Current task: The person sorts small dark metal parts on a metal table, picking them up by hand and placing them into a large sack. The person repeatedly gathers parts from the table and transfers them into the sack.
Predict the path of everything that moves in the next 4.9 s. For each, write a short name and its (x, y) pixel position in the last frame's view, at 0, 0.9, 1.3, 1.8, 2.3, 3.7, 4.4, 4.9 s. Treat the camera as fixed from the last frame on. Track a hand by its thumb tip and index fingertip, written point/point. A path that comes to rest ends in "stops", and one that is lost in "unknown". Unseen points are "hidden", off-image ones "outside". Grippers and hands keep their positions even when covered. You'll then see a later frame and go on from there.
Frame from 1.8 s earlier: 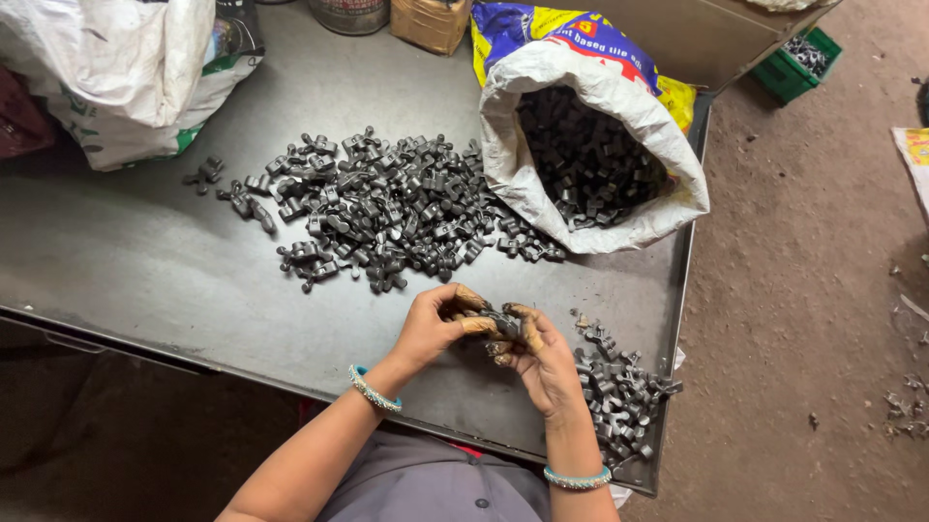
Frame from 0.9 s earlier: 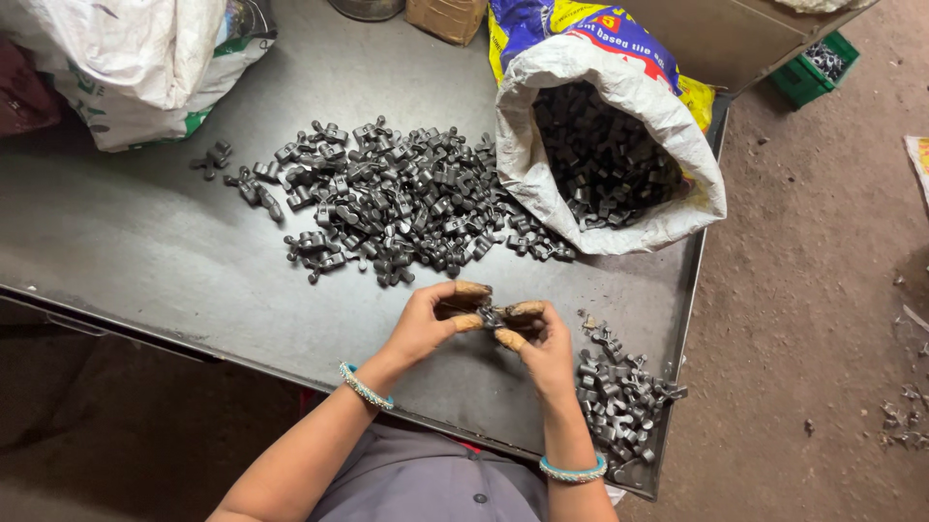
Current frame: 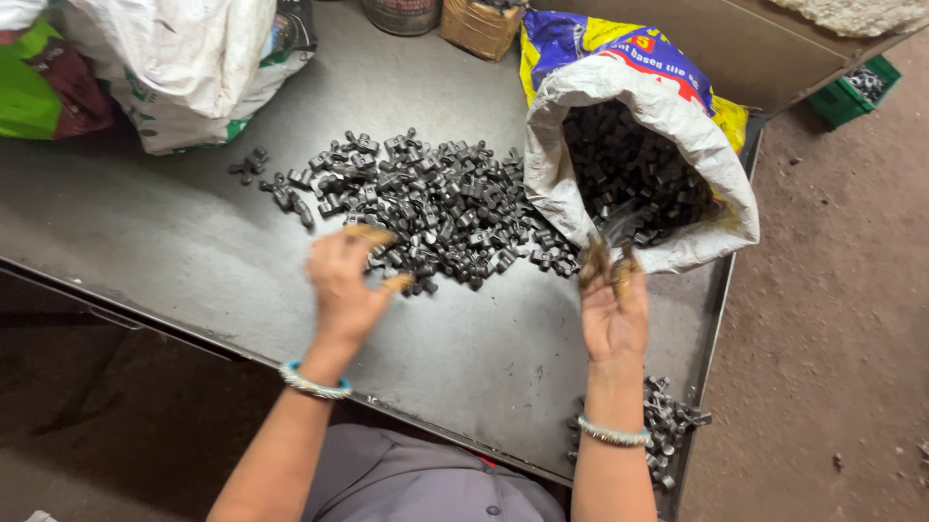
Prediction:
bunch of dark metal parts: hidden (519, 350) (519, 349) (538, 332) (547, 332) hidden hidden hidden
small dark metal part: hidden hidden hidden hidden hidden (493, 331) (520, 330) hidden
left hand: (415, 282)/(390, 233) (466, 329)/(444, 287) (489, 340)/(471, 309) (524, 338)/(526, 301) (558, 313)/(548, 302) (570, 234)/(567, 220) (513, 335)/(516, 314) (559, 240)/(560, 218)
right hand: (600, 262)/(606, 250) (519, 371)/(526, 344) (523, 375)/(533, 357) (550, 352)/(567, 338) (568, 324)/(560, 315) (528, 331)/(544, 315) (529, 341)/(537, 328) (516, 347)/(527, 314)

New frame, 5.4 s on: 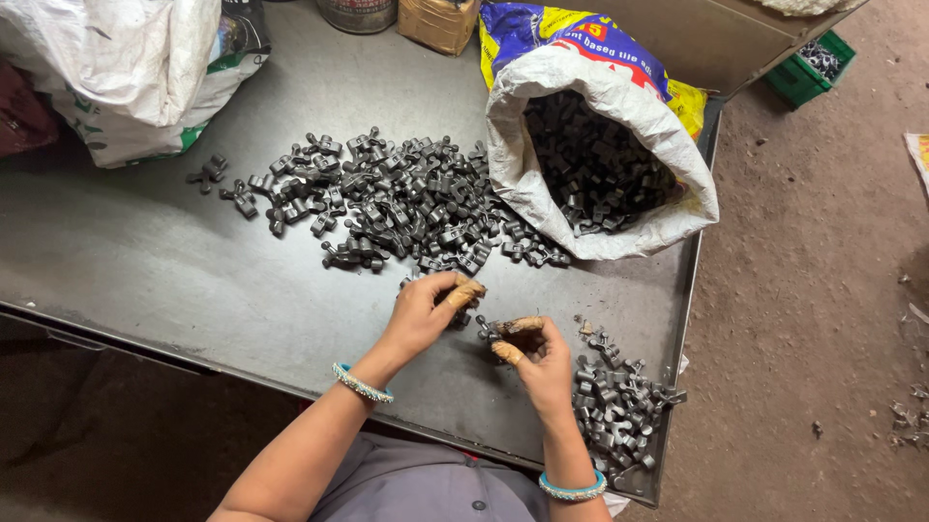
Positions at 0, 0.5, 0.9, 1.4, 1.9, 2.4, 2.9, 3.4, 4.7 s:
small dark metal part: (489, 331) (495, 330) (504, 329) (502, 328) (704, 410) hidden hidden hidden hidden
small dark metal part: hidden hidden hidden hidden (455, 316) (468, 305) (496, 317) (490, 324) hidden
left hand: (476, 290)/(479, 287) (492, 300)/(488, 309) (483, 291)/(495, 306) (484, 295)/(495, 301) (454, 289)/(444, 267) (466, 308)/(465, 296) (474, 306)/(487, 307) (478, 306)/(489, 310) (455, 324)/(447, 277)
right hand: (496, 343)/(511, 327) (519, 324)/(514, 314) (521, 345)/(520, 336) (527, 354)/(517, 339) (720, 427)/(730, 416) (724, 457)/(745, 456) (500, 335)/(509, 298) (507, 326)/(514, 315) (520, 326)/(519, 311)

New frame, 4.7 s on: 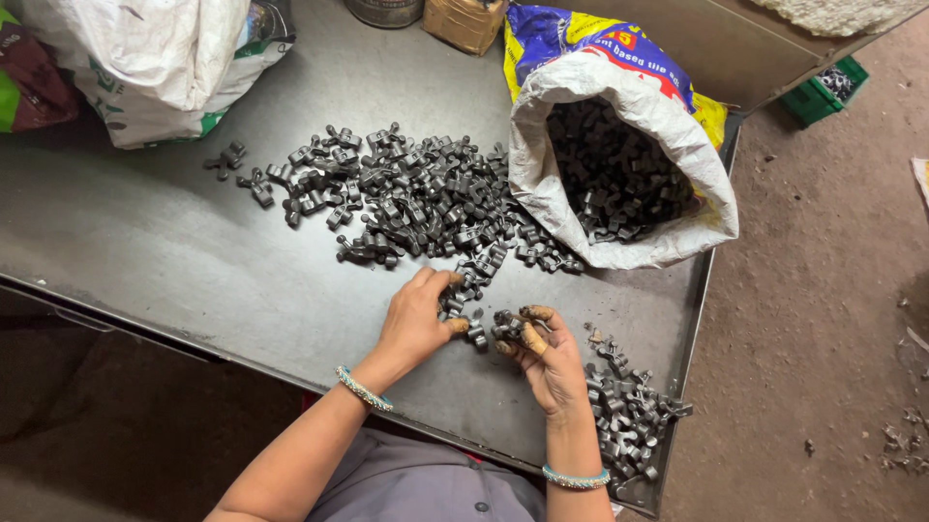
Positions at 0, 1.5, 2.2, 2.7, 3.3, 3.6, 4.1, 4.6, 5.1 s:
small dark metal part: hidden (513, 339) (586, 358) hidden hidden hidden hidden hidden hidden
bunch of dark metal parts: hidden hidden (500, 310) (505, 293) (509, 306) (534, 331) (612, 218) hidden hidden
small dark metal part: hidden hidden hidden hidden (482, 338) (482, 338) (482, 338) (520, 327) (530, 338)
left hand: (464, 324)/(459, 276) (507, 330)/(514, 311) (500, 330)/(499, 302) (507, 309)/(497, 289) (457, 298)/(459, 272) (484, 297)/(516, 256) (477, 288)/(513, 260) (480, 312)/(518, 286) (520, 346)/(517, 330)
right hand: (529, 330)/(529, 314) (523, 350)/(535, 331) (595, 363)/(604, 354) (720, 488)/(752, 499) (505, 311)/(525, 300) (546, 331)/(552, 323) (577, 283)/(604, 259) (538, 333)/(553, 320) (552, 342)/(552, 328)

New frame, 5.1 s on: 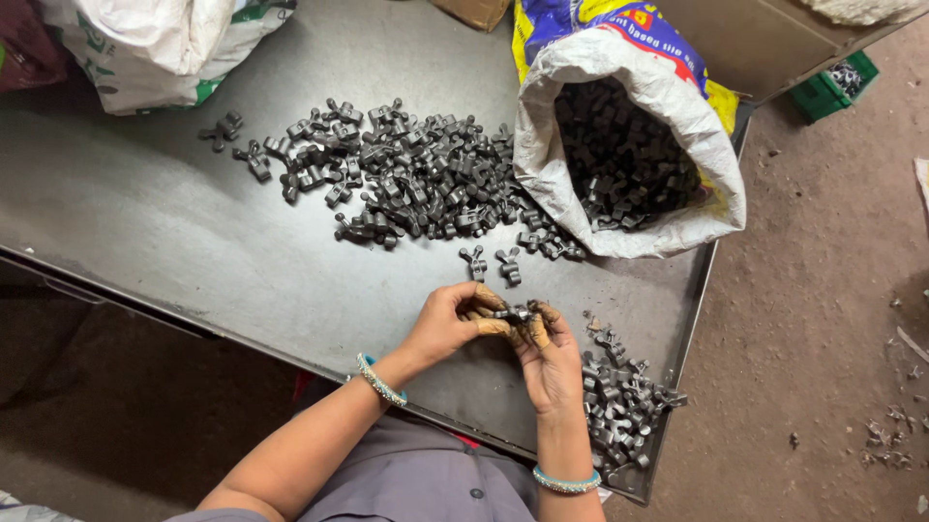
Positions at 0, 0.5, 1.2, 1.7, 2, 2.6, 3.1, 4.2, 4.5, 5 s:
small dark metal part: (475, 262) (458, 260) (503, 268) (543, 265) hidden hidden hidden hidden hidden hidden
left hand: (504, 321)/(502, 305) (474, 279)/(466, 243) (502, 271)/(511, 238) (492, 267)/(481, 226) (460, 246)/(474, 198) (473, 290)/(474, 251) (392, 258)/(368, 183) (496, 303)/(487, 268) (465, 291)/(464, 268) (471, 281)/(466, 263)
right hand: (537, 320)/(538, 306) (562, 226)/(576, 215) (508, 292)/(526, 267) (534, 253)/(538, 240) (472, 269)/(510, 242) (519, 290)/(524, 270) (478, 292)/(479, 256) (526, 301)/(526, 299) (545, 254)/(562, 236) (496, 296)/(503, 285)

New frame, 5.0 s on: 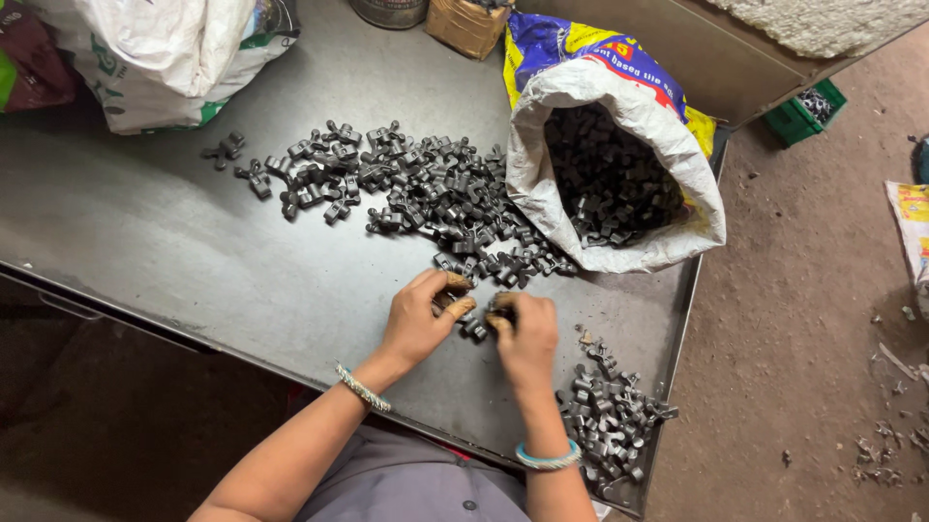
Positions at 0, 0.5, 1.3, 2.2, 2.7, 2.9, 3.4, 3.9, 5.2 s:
bunch of dark metal parts: (482, 319) (506, 319) (502, 322) hidden hidden hidden hidden hidden hidden
small dark metal part: hidden hidden hidden hidden hidden hidden (503, 314) (501, 325) outside
left hand: (471, 300)/(466, 283) (466, 272)/(496, 297) (491, 321)/(497, 304) (447, 316)/(457, 263) (451, 316)/(456, 265) (453, 320)/(461, 272) (460, 329)/(458, 293) (495, 325)/(496, 299) (488, 320)/(502, 285)
right hand: (495, 316)/(502, 304) (526, 318)/(524, 295) (518, 333)/(523, 316) (492, 330)/(512, 310) (525, 304)/(531, 286) (515, 274)/(536, 247) (500, 332)/(516, 306) (517, 332)/(527, 316) outside

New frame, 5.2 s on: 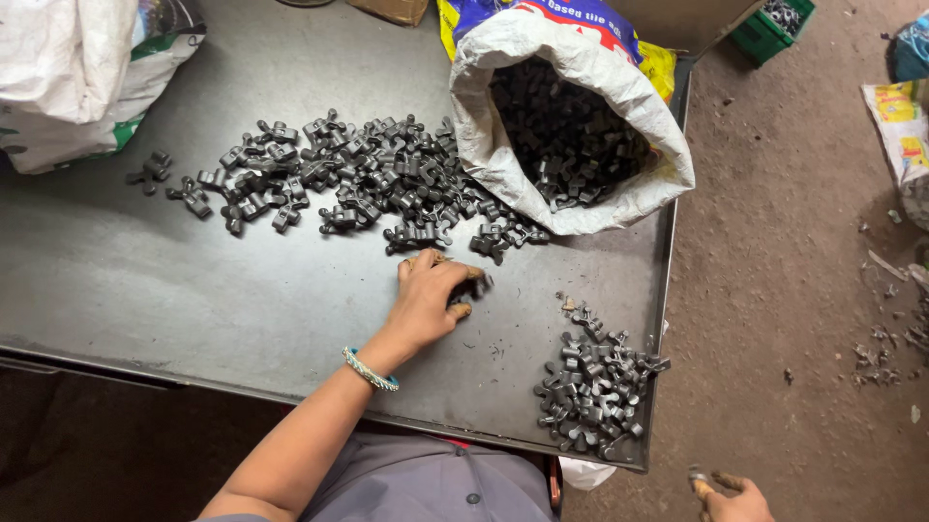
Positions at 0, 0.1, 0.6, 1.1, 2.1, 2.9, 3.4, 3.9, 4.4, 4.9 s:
small dark metal part: hidden (483, 294) (478, 296) (493, 312) hidden hidden hidden hidden hidden hidden
small dark metal part: hidden hidden hidden hidden (462, 307) (457, 298) (498, 310) (515, 294) hidden hidden
small dark metal part: hidden hidden hidden hidden hidden hidden (436, 279) (441, 283) (450, 291) (491, 310)
left hand: (469, 312)/(477, 276) (464, 303)/(468, 270) (458, 325)/(441, 281) (464, 307)/(445, 267) (454, 314)/(449, 278) (429, 288)/(426, 263) (448, 274)/(477, 298) (460, 299)/(451, 262) (461, 324)/(457, 266) (478, 317)/(474, 298)
right hand: (690, 479)/(719, 483) (698, 445)/(727, 445) (478, 311)/(492, 289) (504, 320)/(500, 302) (503, 339)/(517, 312) (451, 313)/(464, 284) (512, 308)/(511, 290) (521, 269)/(525, 271) (489, 288)/(495, 276) (514, 310)/(513, 294)

